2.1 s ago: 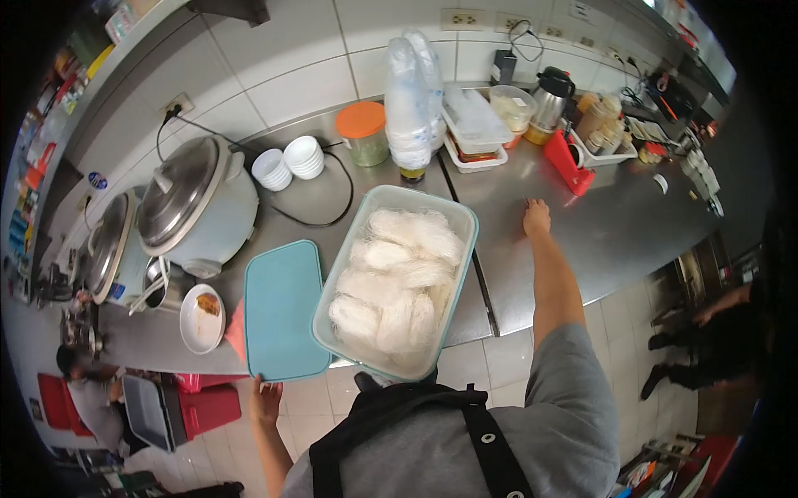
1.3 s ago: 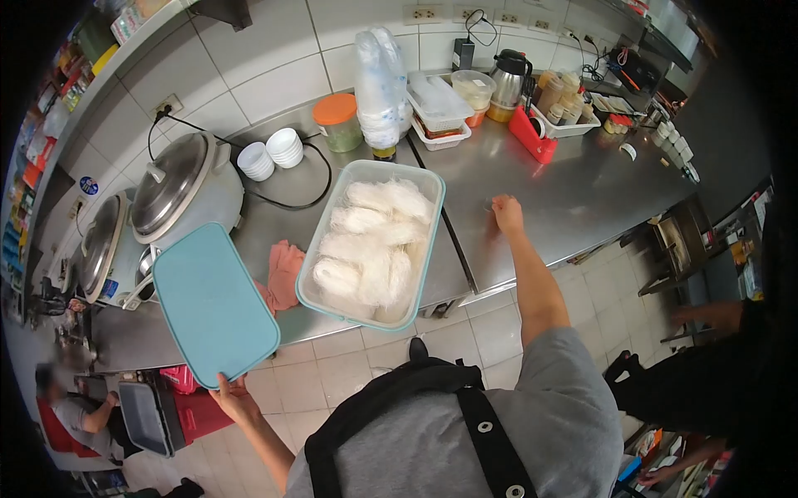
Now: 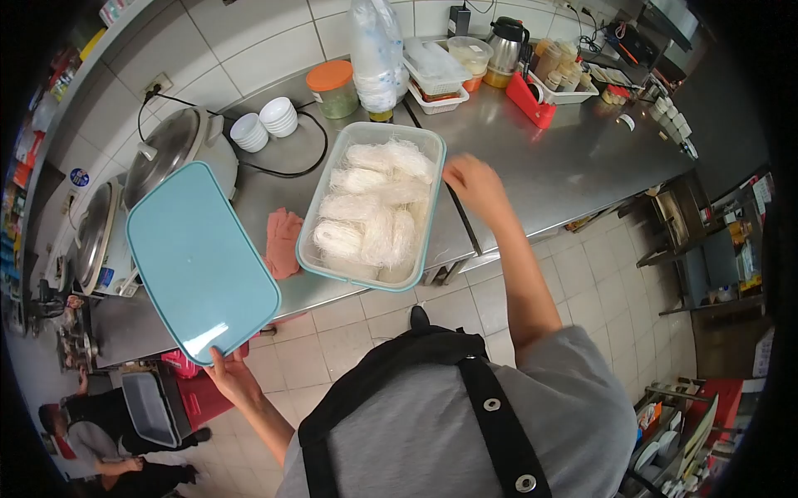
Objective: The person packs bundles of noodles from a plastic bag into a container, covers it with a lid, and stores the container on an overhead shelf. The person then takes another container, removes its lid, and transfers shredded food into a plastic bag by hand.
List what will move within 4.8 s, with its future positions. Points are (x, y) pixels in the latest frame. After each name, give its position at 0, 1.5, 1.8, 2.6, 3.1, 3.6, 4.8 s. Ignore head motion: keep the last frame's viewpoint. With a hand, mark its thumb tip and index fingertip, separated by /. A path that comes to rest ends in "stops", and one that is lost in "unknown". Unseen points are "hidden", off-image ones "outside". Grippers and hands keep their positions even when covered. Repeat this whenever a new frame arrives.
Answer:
teal plastic lid: (201, 261) (348, 180) (374, 198) (381, 208) (387, 219) (400, 208) (403, 217)
translucent container of white noodle bundles: (372, 205) (372, 205) (372, 205) (382, 217) (389, 225) (400, 216) (405, 225)
left hand: (209, 351)/(200, 338) (332, 254)/(349, 228) (386, 296)/(399, 266) (342, 259)/(319, 228) (310, 198)/(299, 205) (312, 197)/(311, 209) (321, 224)/(319, 231)
right hand: (446, 177)/(449, 173) (428, 187)/(421, 181) (428, 189)/(445, 171) (420, 190)/(431, 165) (420, 181)/(415, 159) (410, 161)/(408, 141) (482, 162)/(468, 176)

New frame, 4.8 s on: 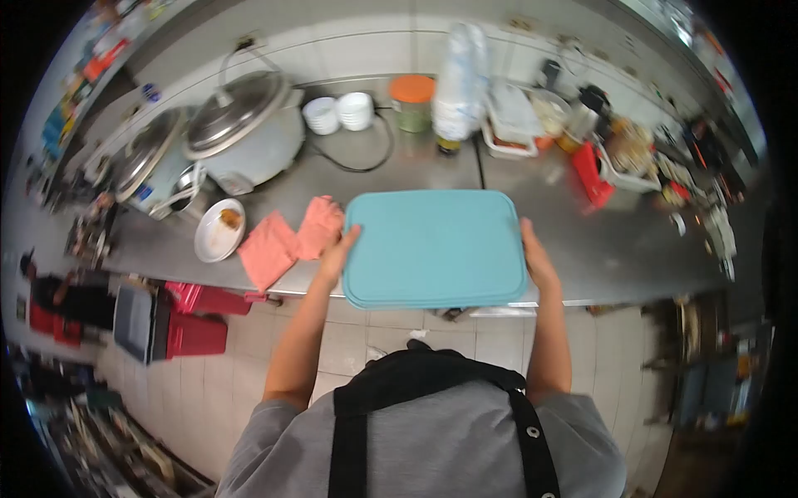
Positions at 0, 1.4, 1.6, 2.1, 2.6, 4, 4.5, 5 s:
teal plastic lid: (434, 247) (160, 442) (100, 451) (77, 460) hidden hidden hidden hidden
translucent container of white noodle bundles: (434, 254) (172, 436) (137, 454) (94, 460) (89, 468) hidden hidden hidden
left hand: (357, 226)/(354, 231) (163, 481)/(176, 448) (106, 486)/(113, 476) unknown
right hand: (524, 221)/(508, 230) (212, 339)/(201, 335) (124, 371)/(121, 384) (88, 404)/(88, 412) (78, 424)/(81, 435) unknown

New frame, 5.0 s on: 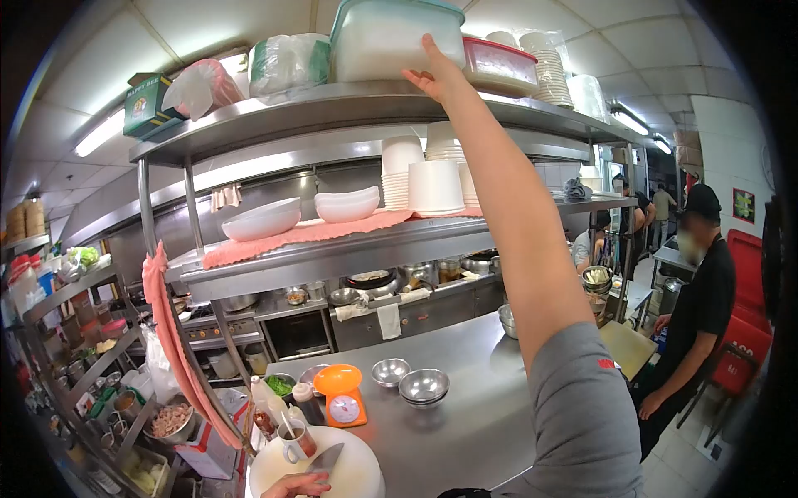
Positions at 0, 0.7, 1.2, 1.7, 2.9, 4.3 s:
teal plastic lid: (399, 5) (340, 34) (397, 21) hidden hidden hidden
clear container of shredded food: (501, 72) (501, 72) (493, 69) (549, 63) hidden hidden
left hand: outside/(313, 474) (361, 465)/(363, 448) (395, 420)/(396, 402) (429, 463)/(436, 438) unknown
right hand: (422, 33)/(428, 49) (430, 69)/(454, 32) (490, 80)/(470, 32) (598, 83)/(592, 16) unknown

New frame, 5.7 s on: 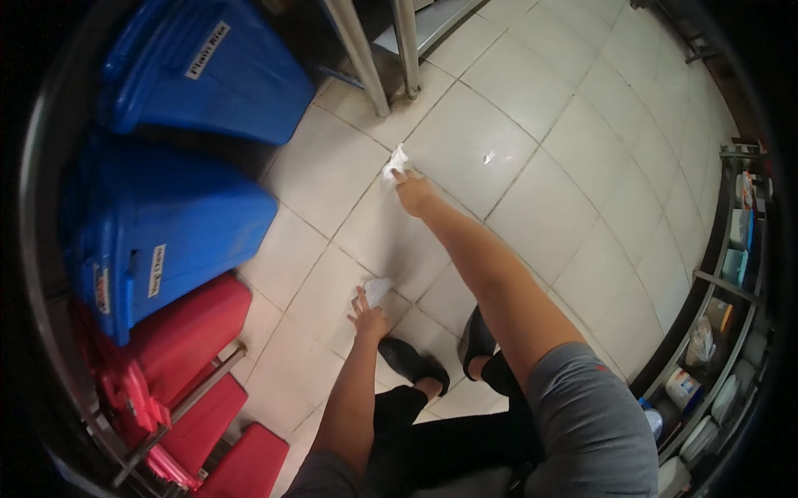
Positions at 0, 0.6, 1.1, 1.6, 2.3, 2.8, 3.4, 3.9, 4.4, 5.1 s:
clear container of shredded food: hidden outside outside outside (134, 7) hidden hidden hidden hidden hidden
crumpled white tissue: (395, 163) (380, 311) hidden hidden hidden hidden hidden hidden hidden hidden
crumpled white tissue: (377, 291) (375, 324) hidden hidden hidden hidden hidden hidden hidden hidden
left hand: (385, 321)/(378, 309) (370, 332)/(391, 317) unknown
right hand: (402, 195)/(396, 188) (362, 340)/(389, 321) unknown

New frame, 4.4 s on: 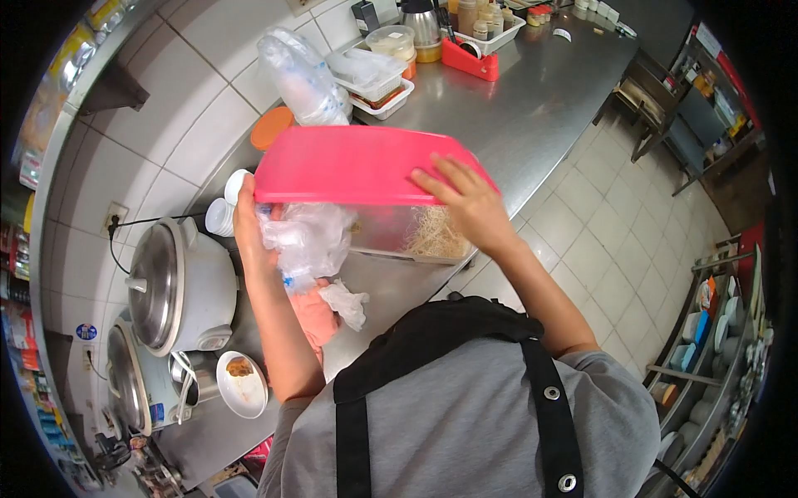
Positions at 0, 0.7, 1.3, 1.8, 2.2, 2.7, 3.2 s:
pink plastic lid: (368, 166) (494, 137) (465, 148) stops
clear plastic bag: (308, 243) (288, 274) (281, 261) (276, 273) (298, 280) stops
left hand: (244, 178)/(259, 179) (262, 310)/(243, 287) (271, 343)/(252, 322) (266, 324)/(234, 305) (289, 329)/(277, 323) (282, 316)/(261, 306) (264, 343)/(253, 319)
right hand: (445, 203)/(417, 174) (512, 178)/(504, 158) (275, 181)/(291, 168) (279, 196)/(279, 174) (318, 246)/(297, 233) (299, 259)/(292, 257) (380, 158)/(385, 144)

